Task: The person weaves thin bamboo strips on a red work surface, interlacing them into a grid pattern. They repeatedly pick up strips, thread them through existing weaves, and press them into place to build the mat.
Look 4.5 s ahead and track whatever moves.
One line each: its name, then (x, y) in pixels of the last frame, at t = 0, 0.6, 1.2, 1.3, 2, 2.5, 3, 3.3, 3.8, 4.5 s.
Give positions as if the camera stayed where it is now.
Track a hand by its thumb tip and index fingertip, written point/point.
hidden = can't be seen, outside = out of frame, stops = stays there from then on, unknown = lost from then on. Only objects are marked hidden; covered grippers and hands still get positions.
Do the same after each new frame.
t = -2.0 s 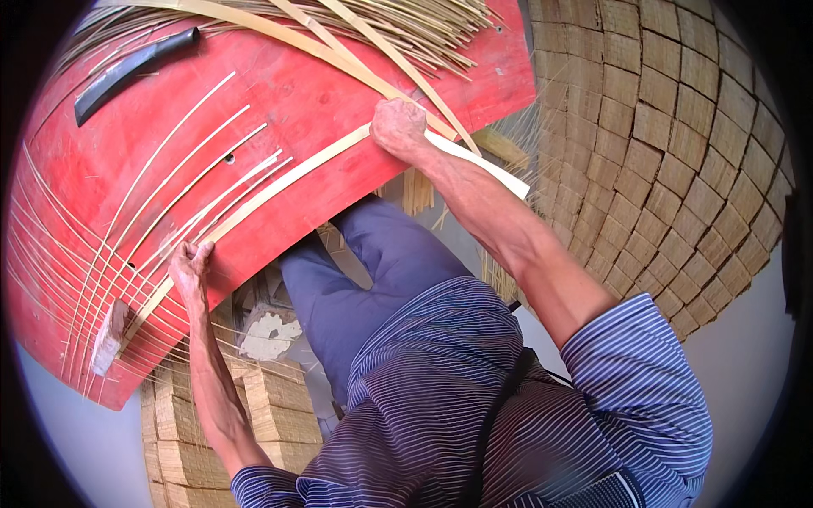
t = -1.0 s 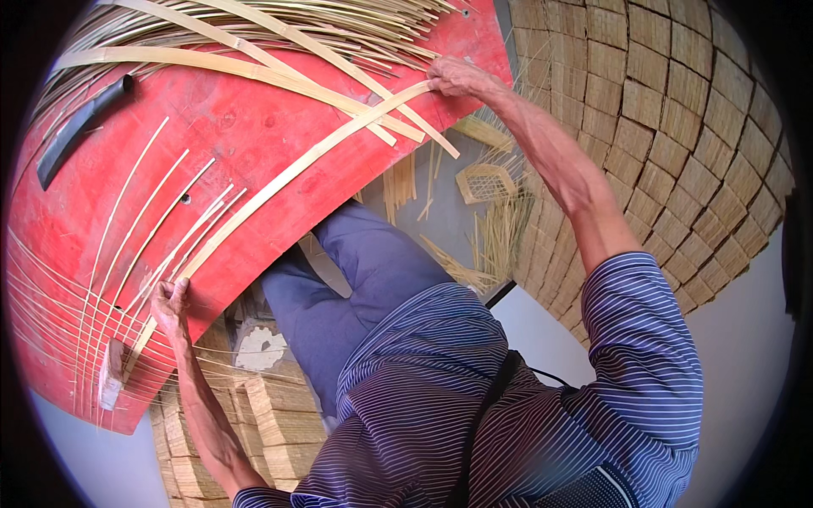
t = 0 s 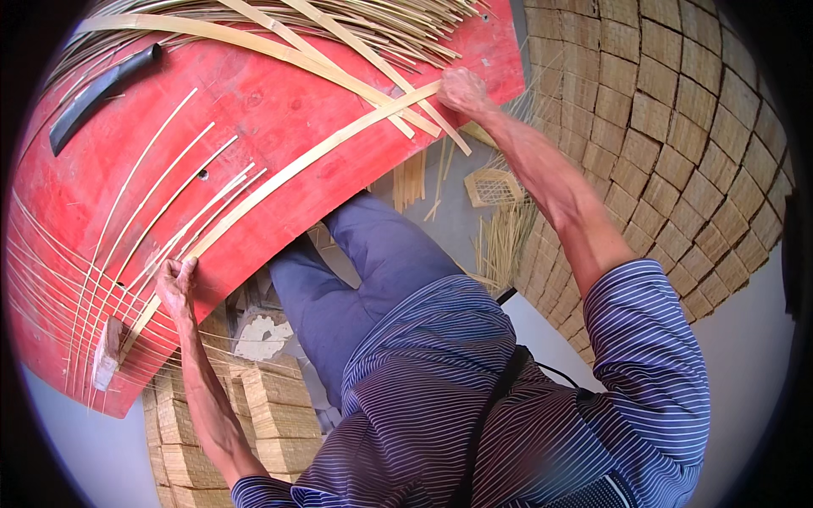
wide flat bamboo strip: (302, 163) (302, 155) (285, 173) (284, 172) (276, 173) (252, 167) (251, 141) stops
wide flat bamboo strip: (315, 15) (315, 15) (315, 15) (315, 15) outside hidden hidden outside (218, 449) (245, 322)
left hand: (190, 256)/(183, 276) (191, 249)/(185, 263) (198, 254)/(188, 270) (198, 254)/(188, 270) (206, 246)/(193, 262) (197, 244)/(184, 253) (197, 304)/(187, 294) outside (145, 457)/(143, 449) (180, 379)/(177, 373)
right hand: (444, 86)/(446, 85) (396, 66)/(404, 63) (298, 60)/(303, 49) (297, 58)/(301, 46) (347, 25)/(352, 23) outside unknown

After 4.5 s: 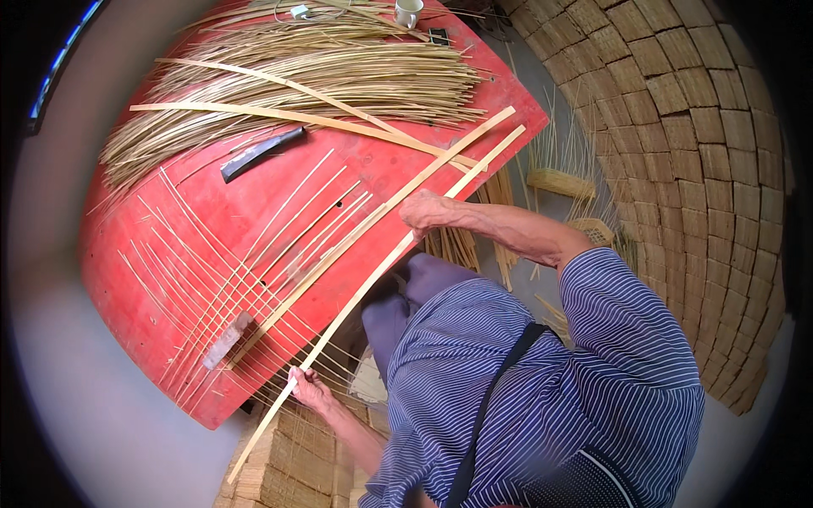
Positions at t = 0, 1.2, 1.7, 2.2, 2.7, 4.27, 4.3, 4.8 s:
wide flat bamboo strip: (362, 291) (296, 342) (305, 216) (300, 291) (305, 316) (290, 345) (290, 345) (284, 348)
left hand: (293, 368)/(290, 366) (278, 354)/(280, 350) (357, 330)/(360, 301) (315, 295)/(317, 287) (326, 319)/(332, 313) (301, 363)/(299, 365) stops
right hand: (424, 237)/(424, 224) (479, 185)/(486, 178) (366, 77)/(353, 109) (376, 208)/(386, 226) (355, 281)/(361, 275) (352, 305)/(361, 303) stops

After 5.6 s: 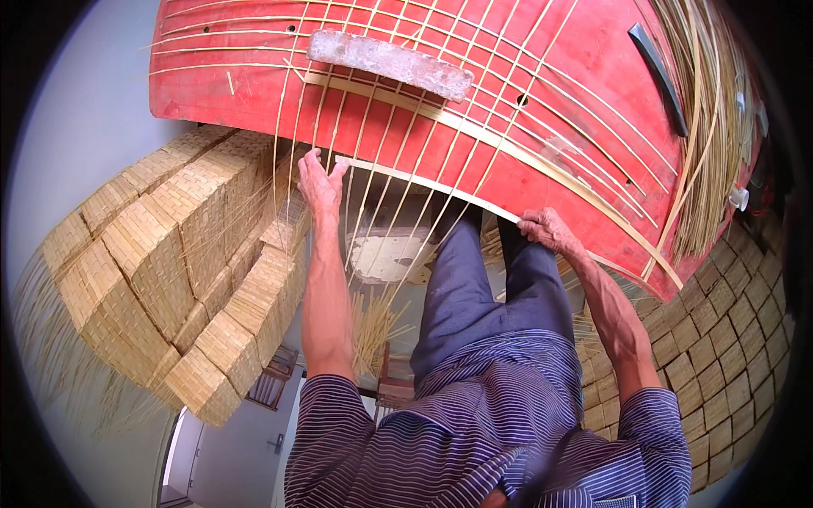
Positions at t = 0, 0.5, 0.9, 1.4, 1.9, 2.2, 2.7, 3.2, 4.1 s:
wide flat bamboo strip: (511, 216) (499, 205) (503, 178) (493, 165) (500, 158) (500, 155) (523, 163) (526, 174) (524, 177)
left hand: (340, 160)/(321, 154) (318, 155)/(317, 152) (318, 112)/(315, 108) (320, 108)/(317, 106) (339, 108)/(339, 95) (374, 110)/(380, 84) (363, 112)/(380, 89) (487, 152)/(480, 146) (483, 150)/(474, 143)
right hand: (521, 225)/(522, 229) (510, 211)/(511, 214) (513, 187)/(521, 187) (462, 143)/(467, 133) (467, 140)/(467, 126) (469, 134)/(470, 124) (468, 137)/(472, 124) (550, 198)/(554, 190) (519, 176)/(518, 182)

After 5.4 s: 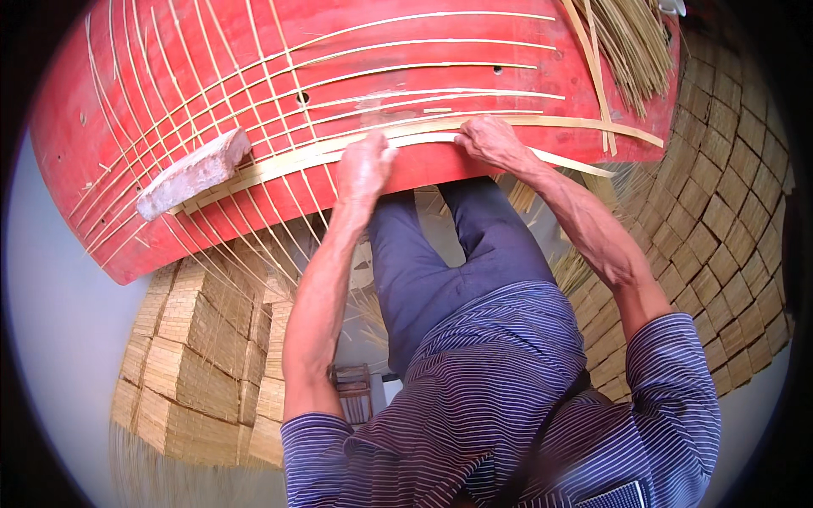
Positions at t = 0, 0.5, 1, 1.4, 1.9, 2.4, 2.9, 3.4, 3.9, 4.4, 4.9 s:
wide flat bamboo strip: (426, 137) (445, 136) (438, 140) (445, 164) (497, 154) (512, 131) (497, 131) (509, 130) stops
left hand: (393, 150)/(380, 149) (413, 137)/(402, 139) (414, 139)/(403, 136) (400, 123)/(412, 137) (408, 145)/(393, 143) (407, 139)/(390, 144) unknown
right hand: (459, 141)/(473, 142) (454, 135)/(460, 135) (424, 143)/(430, 156) (403, 153)/(410, 165) (570, 172)/(575, 179) (586, 136)/(590, 139) stops

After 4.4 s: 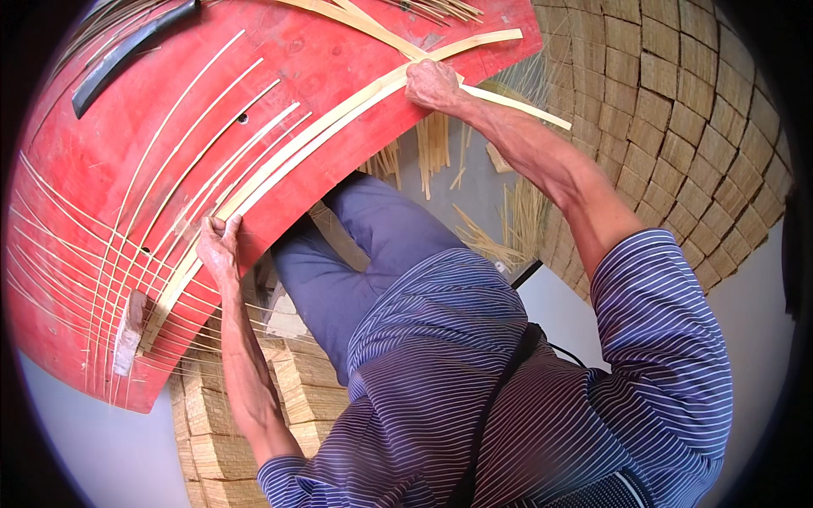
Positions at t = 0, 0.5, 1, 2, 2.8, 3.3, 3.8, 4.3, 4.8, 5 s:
left hand: (234, 216)/(221, 234) (234, 217)/(221, 234) (233, 222)/(220, 237) (233, 220)/(219, 240) (232, 220)/(222, 238) (235, 223)/(224, 238) (244, 216)/(228, 228) (245, 211)/(231, 223) stops
right hand: (412, 81)/(417, 83) (414, 79)/(421, 80) (475, 55)/(486, 54) (474, 51)/(477, 53) (474, 50)/(474, 52) (467, 24)/(468, 22) (329, 18)/(331, 12) outside outside outside

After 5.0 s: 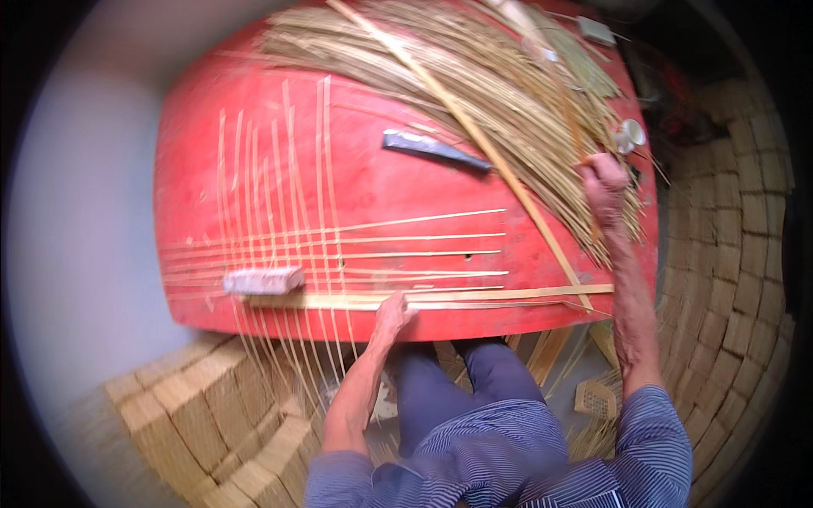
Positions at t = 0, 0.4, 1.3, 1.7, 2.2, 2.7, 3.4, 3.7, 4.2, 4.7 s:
wide flat bamboo strip: (460, 306) (438, 295) stops
wide flat bamboo strip: (565, 108) (467, 151) (459, 332) (465, 334) (440, 340) (454, 340) (431, 344) (418, 344) (401, 345) (383, 342)
left hand: (416, 309)/(403, 305) (476, 292)/(454, 219) (292, 340)/(291, 338) (366, 344)/(368, 339) (398, 343)/(406, 340) (371, 344)/(367, 341) (342, 344)/(338, 343) (326, 347)/(322, 345) (316, 351)/(309, 349) (292, 348)/(290, 344)
right hand: (583, 169)/(588, 167) (564, 259)/(567, 256) (544, 318)/(553, 317) (575, 337)/(585, 330) (463, 334)/(474, 333) (482, 335)/(491, 335) (452, 342)/(461, 342) (435, 341)/(445, 342) (419, 343)/(428, 346) (408, 341)/(415, 342)

